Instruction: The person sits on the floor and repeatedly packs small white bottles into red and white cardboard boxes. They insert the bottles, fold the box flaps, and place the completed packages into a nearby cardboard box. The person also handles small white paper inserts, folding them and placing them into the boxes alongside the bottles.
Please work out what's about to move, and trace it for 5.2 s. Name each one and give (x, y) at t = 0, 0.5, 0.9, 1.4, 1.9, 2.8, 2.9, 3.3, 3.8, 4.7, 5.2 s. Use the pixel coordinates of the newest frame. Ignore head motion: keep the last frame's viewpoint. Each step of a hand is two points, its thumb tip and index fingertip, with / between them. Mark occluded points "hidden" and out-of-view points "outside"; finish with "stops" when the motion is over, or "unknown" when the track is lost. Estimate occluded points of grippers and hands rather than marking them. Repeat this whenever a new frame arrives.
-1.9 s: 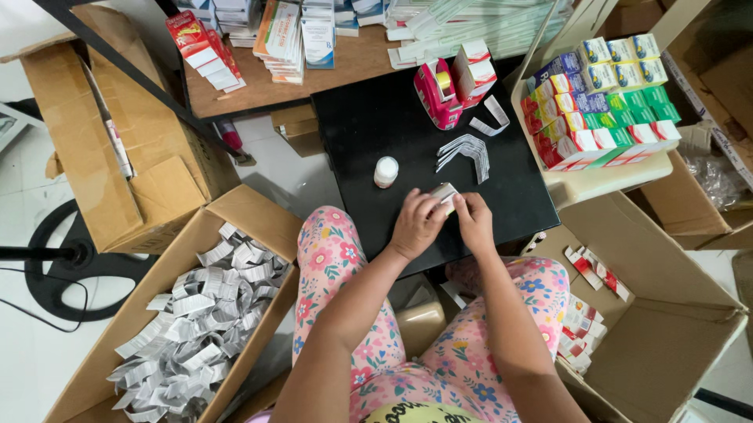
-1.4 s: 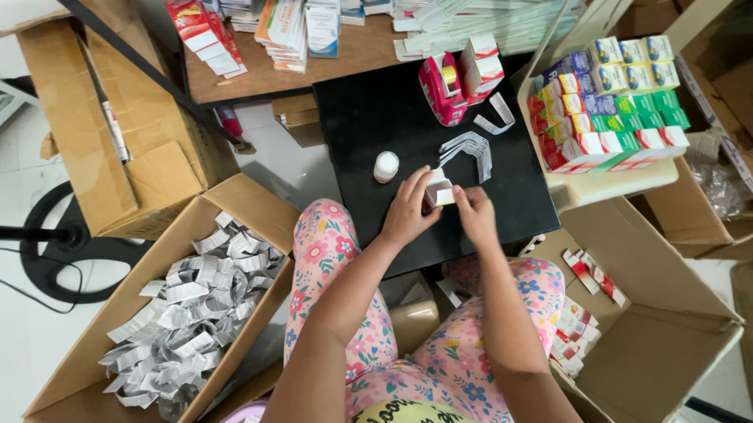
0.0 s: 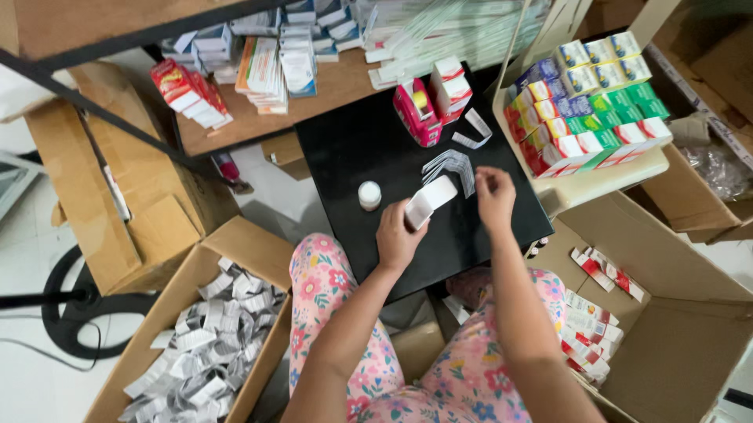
red and white medicine carton: (426, 204) (421, 214) (410, 208) stops
small white bottle: (369, 195) (369, 195) (369, 195) (368, 192) (413, 237) (423, 214) (426, 217) (434, 218) (448, 218) (455, 223) (465, 225)
folded white paper insert: (475, 132) (517, 143) (522, 173) (433, 238) (445, 249) (428, 246) (430, 248) (434, 246) (444, 237) (446, 232) (451, 231)
left hand: (426, 221)/(409, 202) (436, 234)/(398, 200) (383, 206)/(358, 191) (374, 198)/(369, 178) (414, 245)/(424, 224) (433, 230)/(411, 194) (433, 233)/(414, 198) (431, 234)/(419, 205) (438, 246)/(427, 209) (434, 237)/(433, 220) (437, 242)/(434, 225)
right hand: (478, 176)/(480, 170) (505, 164)/(512, 160) (516, 195)/(515, 194) (439, 241)/(441, 241) (469, 245)/(454, 254) (439, 240)/(442, 224) (441, 241)/(447, 225) (442, 239)/(451, 214) (453, 236)/(448, 213) (446, 239)/(454, 216) (457, 239)/(464, 216)

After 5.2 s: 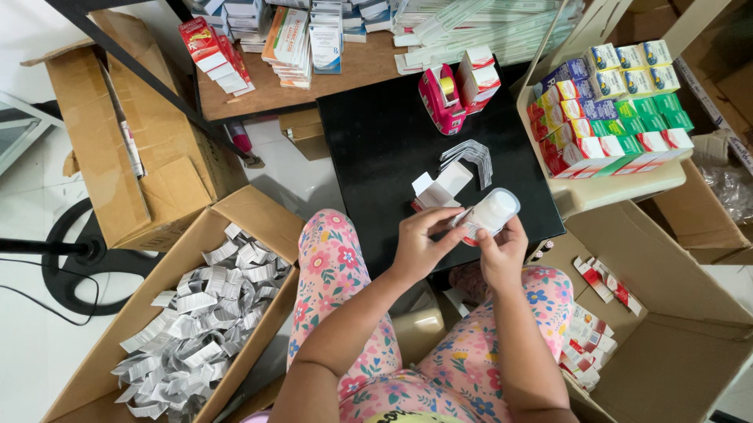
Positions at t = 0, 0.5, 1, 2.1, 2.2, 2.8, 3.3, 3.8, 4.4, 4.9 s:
red and white medicine carton: (437, 193) (437, 193) (437, 193) (437, 193) (437, 193) (435, 195) (439, 203) (443, 201) stops
small white bottle: (491, 215) (483, 221) (499, 215) (485, 194) (460, 196) (442, 193) (441, 200) (440, 199) stops
folded white paper insert: (476, 220) (471, 227) (487, 222) (475, 191) (452, 192) (433, 196) (432, 201) stops
left hand: (463, 228)/(461, 212) (454, 221)/(451, 218) (478, 241)/(476, 210) (443, 229)/(401, 181) (443, 228)/(395, 178) (439, 215)/(419, 170) (439, 219)/(433, 174) (446, 218)/(434, 186) (450, 216)/(434, 190) (450, 217)/(436, 192)
right hand: (480, 229)/(489, 208) (463, 236)/(484, 218) (479, 228)/(502, 216) (464, 201)/(488, 178) (446, 203)/(467, 180) (434, 209)/(444, 179) (449, 212)/(433, 188) (448, 212)/(431, 189) (440, 215)/(445, 180) (442, 210)/(451, 187)

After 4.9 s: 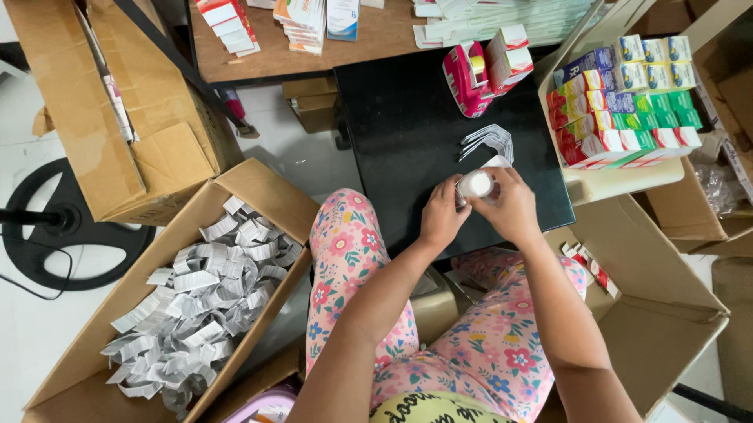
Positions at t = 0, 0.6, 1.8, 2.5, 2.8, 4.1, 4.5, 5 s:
red and white medicine carton: (473, 192) (476, 191) (476, 192) (478, 186) (484, 188) (471, 187) (469, 181) (488, 182)
left hand: (469, 203)/(458, 177) (468, 205)/(458, 177) (463, 208)/(455, 184) (461, 207)/(452, 191) (462, 207)/(460, 184) (463, 191)/(459, 172) stops
right hand: (470, 198)/(481, 174) (469, 201)/(480, 175) (493, 207)/(487, 191) (482, 207)/(481, 190) (489, 207)/(485, 190) (468, 198)/(478, 185) (465, 193)/(470, 185) (458, 203)/(473, 181)

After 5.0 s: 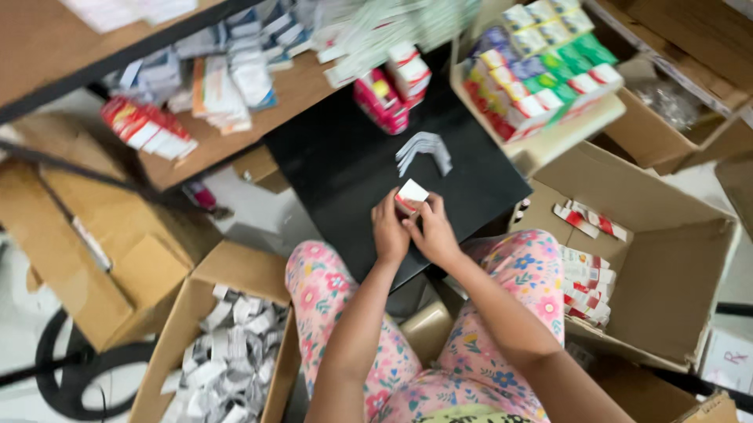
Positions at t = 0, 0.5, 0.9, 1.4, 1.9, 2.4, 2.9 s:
red and white medicine carton: (411, 197) (564, 78) (544, 59) (447, 105) (429, 99) (440, 104) (440, 104)
left hand: (414, 211)/(395, 189) (446, 200)/(420, 166) (442, 194)/(426, 168) (434, 192)/(419, 171) (437, 195)/(424, 176) (532, 195)/(532, 176) (543, 210)/(542, 194)
right hand: (404, 221)/(408, 197) (540, 97)/(563, 81) (522, 86)/(542, 66) (449, 131)/(446, 109) (421, 128)/(417, 104) (500, 231)/(501, 221) (421, 241)/(422, 233)

